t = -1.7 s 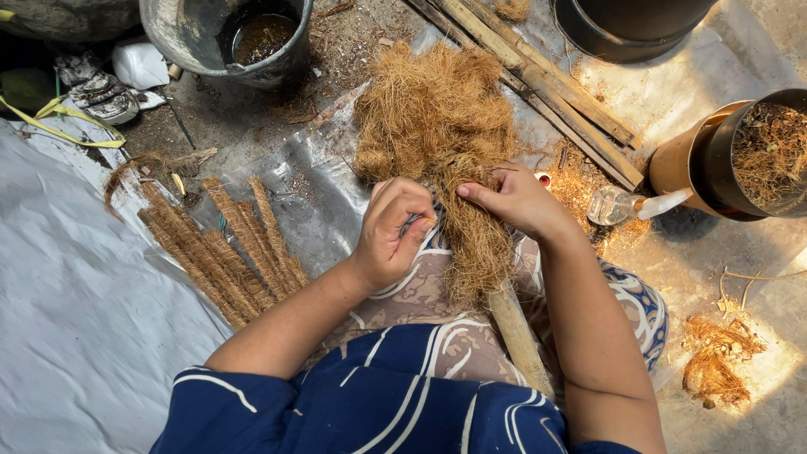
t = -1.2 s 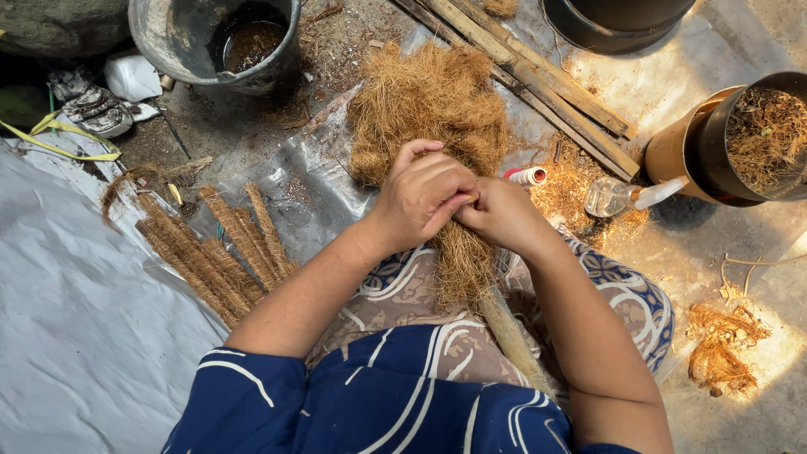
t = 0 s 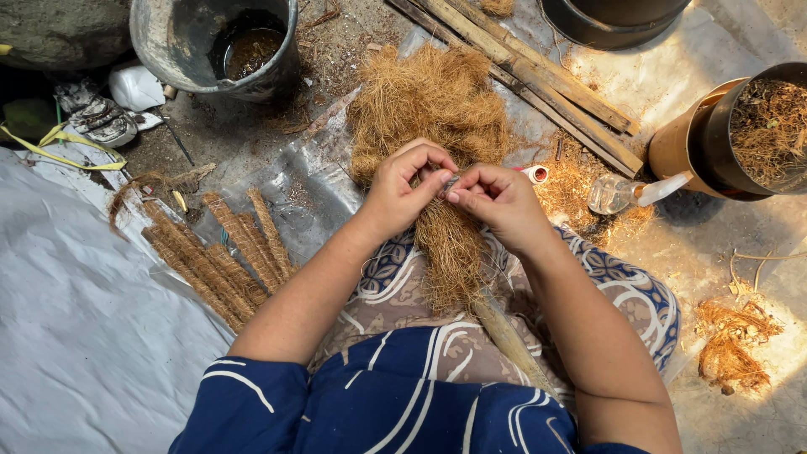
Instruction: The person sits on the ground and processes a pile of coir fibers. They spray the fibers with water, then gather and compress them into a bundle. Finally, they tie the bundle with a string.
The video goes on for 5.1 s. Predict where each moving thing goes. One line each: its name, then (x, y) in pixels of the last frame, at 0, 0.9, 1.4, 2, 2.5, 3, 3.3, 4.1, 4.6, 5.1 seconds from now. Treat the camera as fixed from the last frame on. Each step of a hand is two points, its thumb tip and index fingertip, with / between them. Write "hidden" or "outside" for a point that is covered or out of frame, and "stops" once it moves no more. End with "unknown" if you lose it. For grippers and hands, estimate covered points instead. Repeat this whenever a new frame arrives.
thin white string: (448, 188) (451, 192) (449, 199) (445, 193) (441, 193) (445, 190) (445, 191) (442, 204) (435, 210) (435, 206)
left hand: (447, 174)/(449, 170) (441, 196)/(437, 192) (440, 204)/(436, 198) (439, 196)/(434, 190) (437, 190)/(435, 185) (440, 196)/(436, 190) (438, 199)/(434, 195) (408, 227)/(401, 227) (408, 224)/(403, 218) (412, 219)/(387, 195)
right hand: (453, 196)/(457, 197) (459, 194)/(464, 193) (457, 195)/(459, 196) (449, 198)/(449, 194) (452, 196)/(450, 196) (456, 190)/(453, 192) (455, 191)/(452, 191) (461, 179)/(470, 186) (455, 181)/(460, 193) (454, 183)/(458, 194)

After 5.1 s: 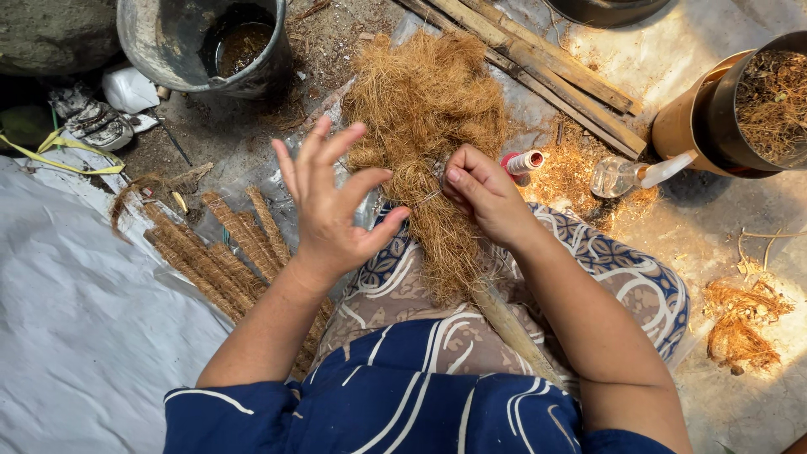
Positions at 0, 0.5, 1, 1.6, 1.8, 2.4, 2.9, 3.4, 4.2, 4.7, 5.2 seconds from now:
wooden stick wrapped in coir fibers: (450, 250) (450, 250) (454, 247) (449, 253) (448, 253) (448, 256) (438, 258) stops
thin white string: (431, 195) (435, 194) (433, 190) (420, 205) (422, 203) (420, 209) (423, 198) (423, 206) (426, 207) (433, 194) (433, 189)
left hand: (407, 210)/(381, 187) (426, 195)/(418, 194) (410, 197)/(412, 198) (411, 205)/(411, 205) (417, 191)/(415, 191) (432, 177)/(439, 172) (425, 188)/(427, 185) (428, 199)/(425, 191) (431, 189)/(423, 184) (427, 199)/(421, 194) (429, 194)/(427, 194)
right hand: (449, 172)/(454, 183) (452, 171)/(455, 182) (456, 159)/(458, 169) (422, 210)/(426, 200) (419, 212)/(432, 205) (417, 213)/(435, 207) (411, 217)/(421, 210) (423, 229)/(413, 217) (422, 217)/(435, 217) (440, 194)/(449, 192) (439, 188)/(442, 185)

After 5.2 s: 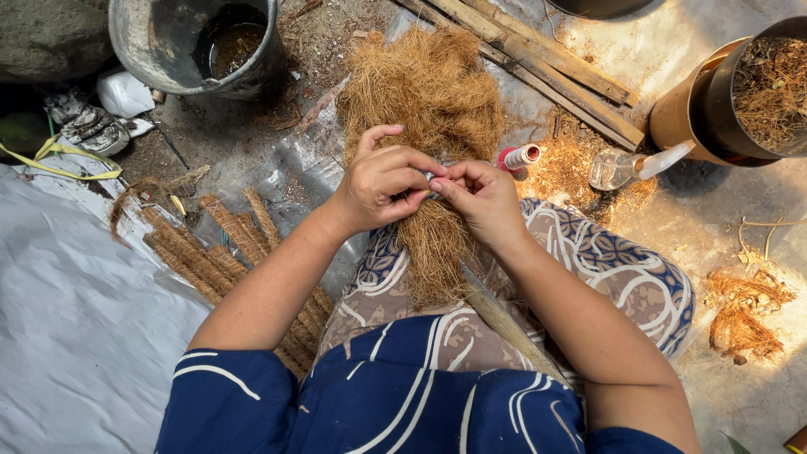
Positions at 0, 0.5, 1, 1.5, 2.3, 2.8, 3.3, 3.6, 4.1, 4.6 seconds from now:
left hand: (427, 191)/(425, 190) (419, 192)/(414, 185) (420, 194)/(417, 187) (420, 192)/(415, 186) (430, 201)/(421, 191) (394, 219)/(390, 219) (395, 208)/(395, 208) (398, 217)/(391, 218) (404, 202)/(404, 206) (399, 202)/(400, 200)
right hand: (438, 184)/(440, 182) (432, 187)/(435, 185) (432, 188)/(440, 183) (433, 192)/(433, 189) (439, 187)/(436, 190) (443, 180)/(449, 179) (441, 179)/(453, 177) (453, 181)/(473, 178) (458, 161)/(462, 182) (445, 161)/(445, 178)

